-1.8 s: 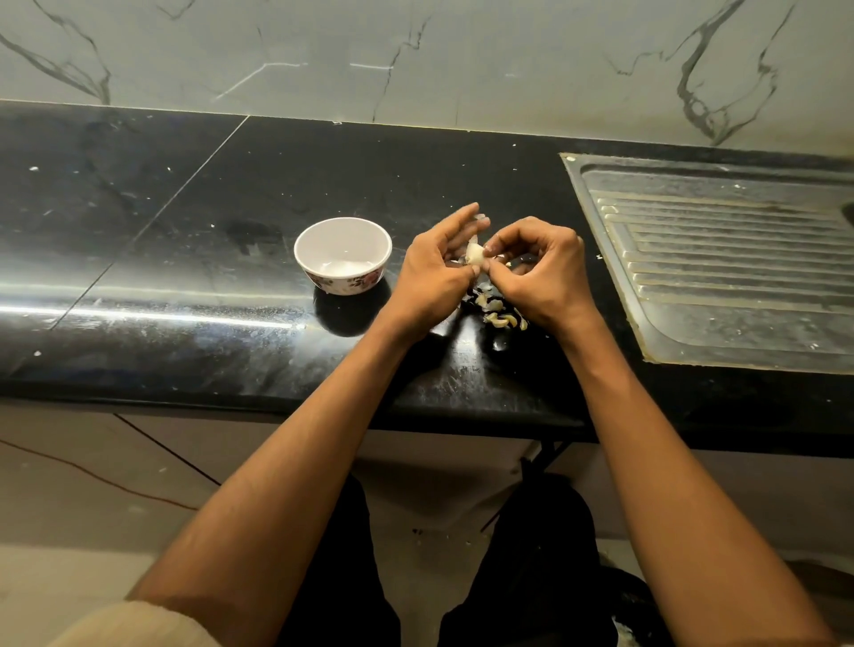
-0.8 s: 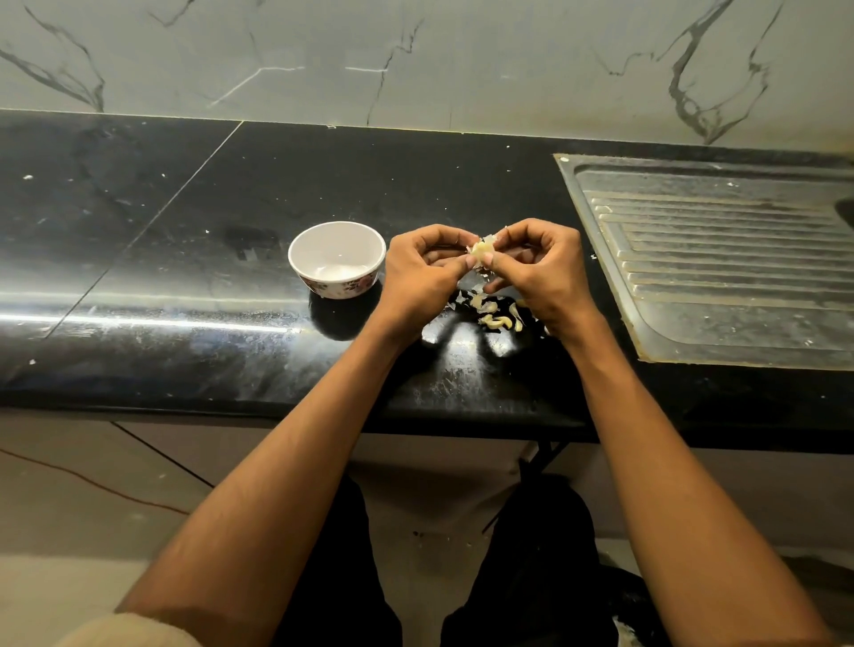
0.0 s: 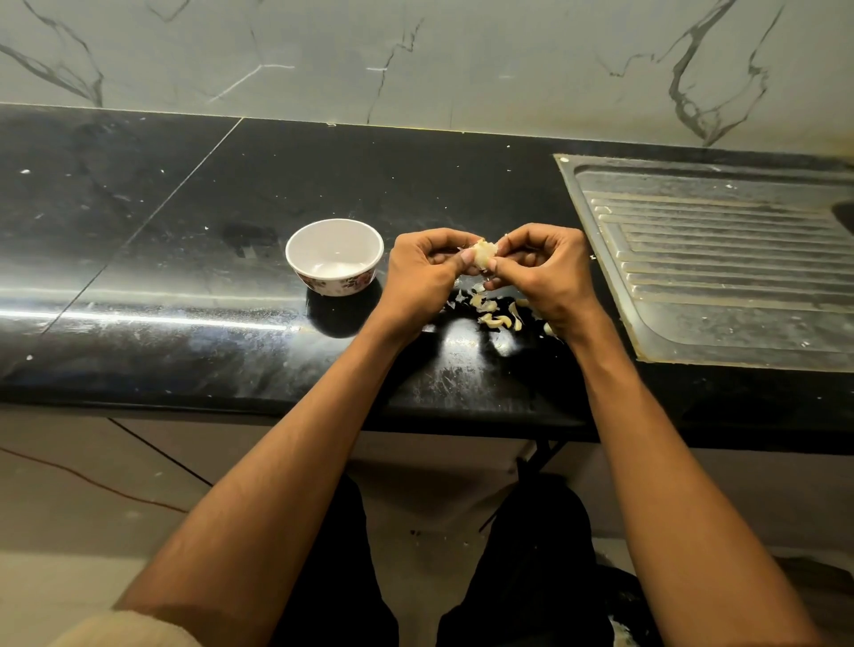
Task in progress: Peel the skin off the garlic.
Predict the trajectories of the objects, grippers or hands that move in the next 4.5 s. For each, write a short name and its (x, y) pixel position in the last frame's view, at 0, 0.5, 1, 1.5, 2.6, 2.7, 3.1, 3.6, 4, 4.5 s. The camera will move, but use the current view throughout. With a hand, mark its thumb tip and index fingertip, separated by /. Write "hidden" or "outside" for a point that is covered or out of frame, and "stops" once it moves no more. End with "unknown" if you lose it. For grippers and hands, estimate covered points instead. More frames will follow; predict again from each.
left hand: (471, 257)/(478, 248) (477, 274)/(480, 260) (483, 266)/(479, 253) (477, 265)/(480, 254) (484, 276)/(489, 261) (484, 275)/(489, 261) (486, 276)/(488, 264) (485, 279)/(487, 268) (484, 279)/(485, 269) (480, 273)/(482, 262)
right hand: (479, 260)/(497, 257) (480, 270)/(498, 262) (493, 254)/(490, 246) (497, 251)/(491, 243) (498, 255)/(491, 243) (497, 255)/(490, 245) (499, 255)/(492, 249) (498, 258)/(491, 250) (496, 263)/(488, 253) (491, 258)/(495, 249)

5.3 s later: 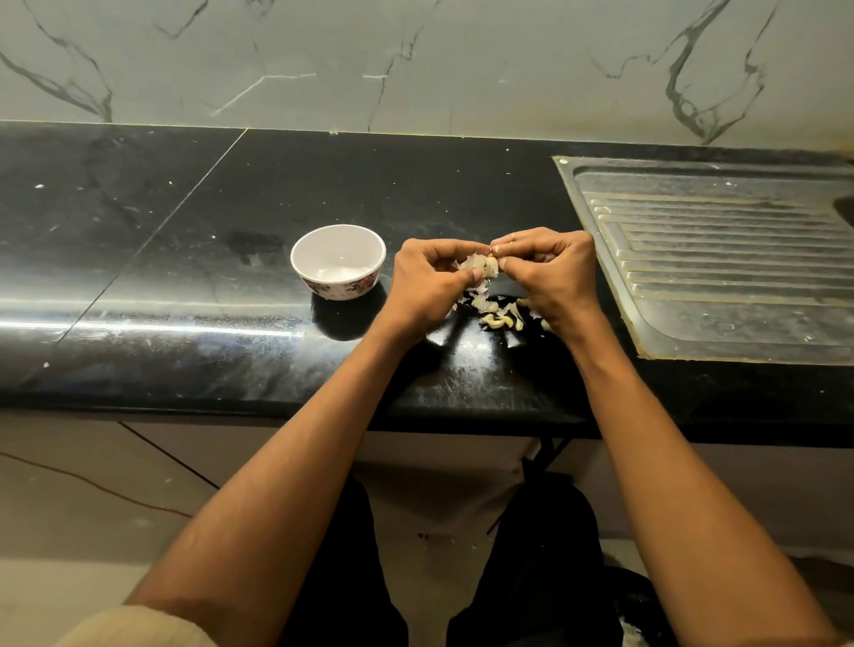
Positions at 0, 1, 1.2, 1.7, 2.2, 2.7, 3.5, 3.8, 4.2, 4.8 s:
left hand: (479, 275)/(486, 255) (480, 277)/(483, 253) (480, 284)/(483, 257) (479, 291)/(481, 260) (482, 293)/(485, 264) (473, 291)/(486, 272) (479, 276)/(470, 234) (483, 272)/(470, 237) (480, 268)/(478, 260) (483, 278)/(479, 262)
right hand: (499, 260)/(497, 249) (490, 264)/(494, 257) (494, 266)/(494, 257) (494, 274)/(493, 258) (497, 277)/(496, 263) (514, 275)/(495, 268) (470, 273)/(476, 252) (474, 270)/(479, 255) (474, 265)/(483, 258) (479, 266)/(487, 261)

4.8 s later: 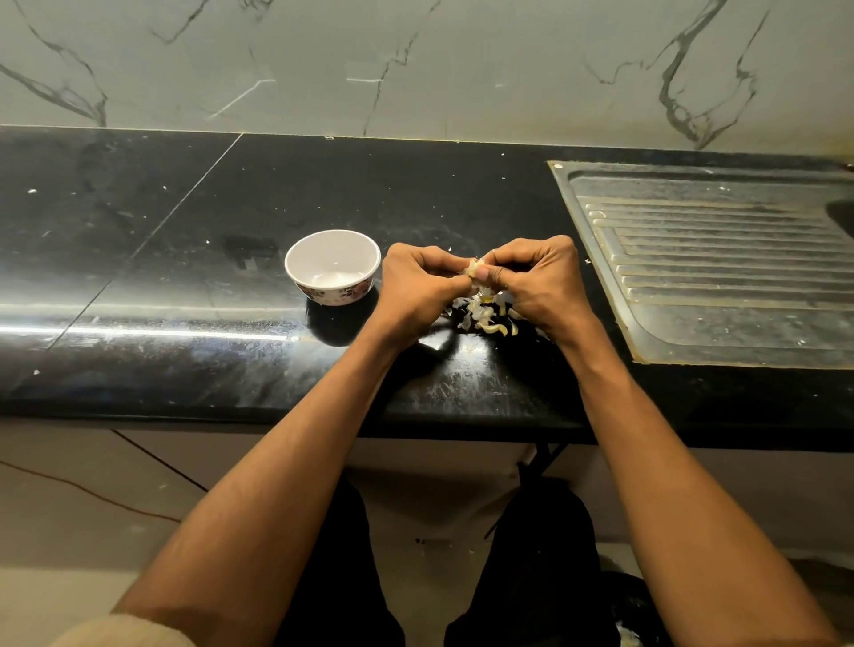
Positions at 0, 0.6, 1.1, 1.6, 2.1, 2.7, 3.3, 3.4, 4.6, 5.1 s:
garlic bulb piece: (475, 269) (480, 259) (486, 261) (478, 264) (475, 268) (476, 266) (477, 267) (476, 267) (493, 268) (479, 258)
left hand: (478, 283)/(474, 267) (472, 271)/(471, 254) (464, 266)/(476, 257) (470, 267)/(461, 261) (466, 273)/(462, 273) (473, 266)/(468, 267) (476, 268)/(474, 269) (475, 266)/(474, 269) (466, 257)/(468, 258) (476, 266)/(468, 261)
right hand: (474, 271)/(482, 266) (484, 257)/(488, 252) (493, 258)/(489, 251) (493, 263)/(483, 248) (472, 279)/(481, 272) (479, 269)/(483, 272) (474, 273)/(480, 273) (474, 275)/(480, 275) (484, 276)/(492, 256) (484, 272)/(487, 248)

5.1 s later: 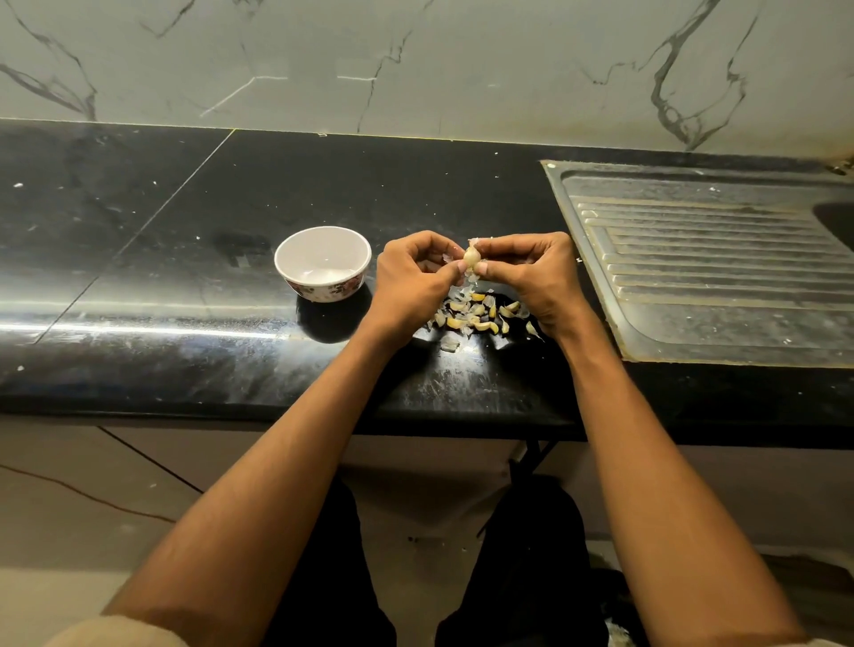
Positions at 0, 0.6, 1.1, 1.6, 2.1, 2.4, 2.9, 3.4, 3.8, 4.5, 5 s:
right hand: (476, 270)/(478, 246) (471, 264)/(476, 249) (464, 271)/(466, 253) (468, 269)/(467, 252) (476, 268)/(468, 258) (476, 264)/(467, 258) (473, 260)/(474, 248) (486, 254)/(486, 243) (482, 260)/(488, 251) (486, 265)/(488, 254) (489, 273)/(488, 264)

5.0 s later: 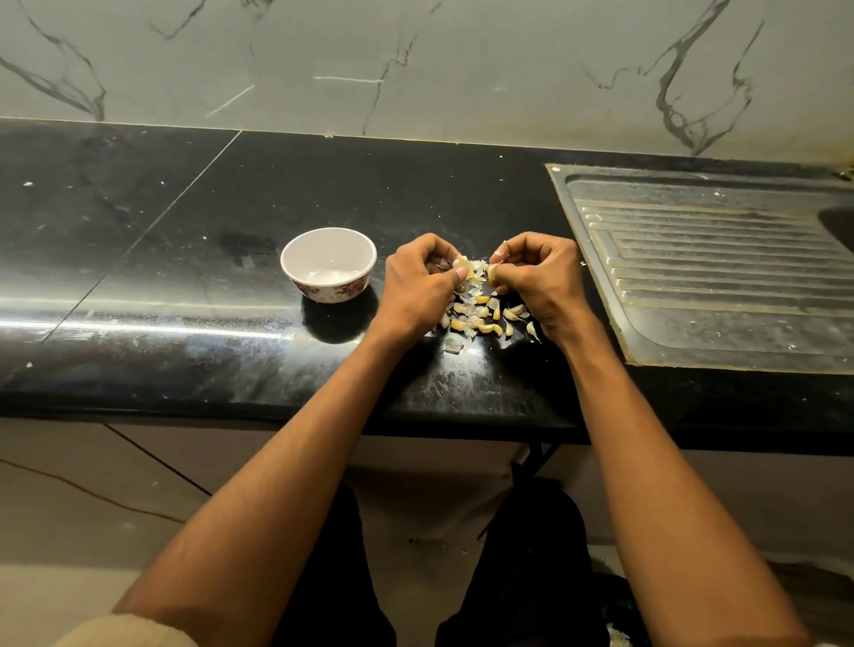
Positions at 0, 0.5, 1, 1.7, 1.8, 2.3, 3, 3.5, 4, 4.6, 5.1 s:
garlic bulb piece: (462, 265) (462, 265) (460, 264) (461, 264) (461, 265) (461, 261) (465, 264) (472, 265) (492, 255) (493, 254) (480, 254)
left hand: (463, 268)/(457, 266) (461, 269)/(456, 267) (461, 270)/(457, 266) (460, 270)/(457, 266) (460, 270)/(457, 266) (460, 267)/(457, 262) (467, 270)/(460, 269) (456, 272)/(463, 267) (454, 269)/(466, 277) (475, 290)/(468, 283) (477, 261)/(469, 256)
right hand: (493, 276)/(493, 267) (485, 284)/(484, 284) (497, 281)/(478, 276) (506, 277)/(482, 275) (507, 276)/(482, 275) (501, 282)/(477, 282) (461, 266)/(472, 267) (473, 264)/(472, 260) (497, 244)/(494, 259) (497, 244)/(494, 257) (475, 265)/(483, 253)

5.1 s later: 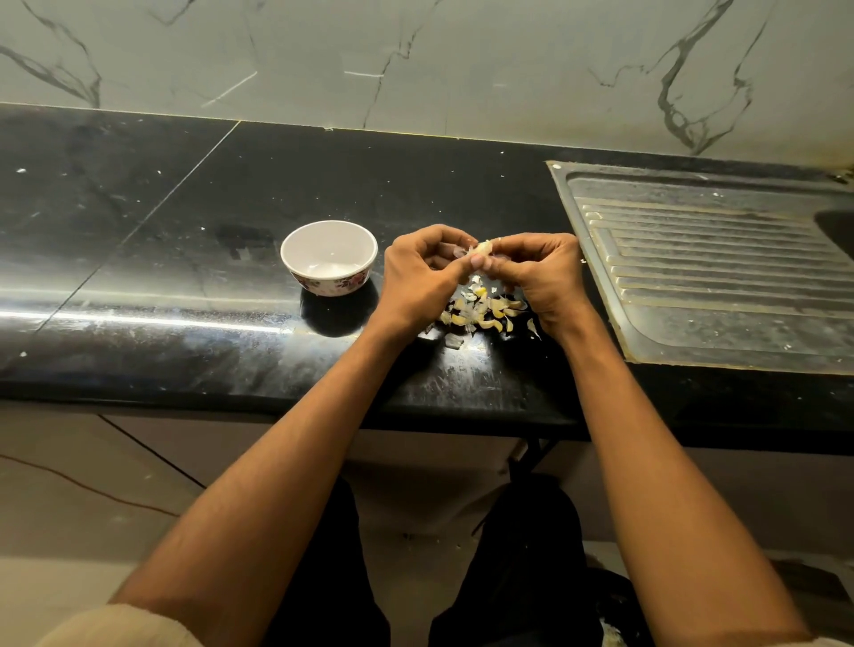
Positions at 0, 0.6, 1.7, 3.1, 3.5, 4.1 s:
left hand: (479, 257)/(470, 251) (475, 264)/(468, 258) (446, 247)/(457, 238) (463, 261)/(471, 239) (469, 259)/(470, 251) (468, 263)/(471, 250)
right hand: (476, 260)/(484, 248) (477, 255)/(477, 253) (495, 237)/(494, 241) (490, 245)/(493, 247) (479, 256)/(479, 251) (474, 257)/(475, 251)

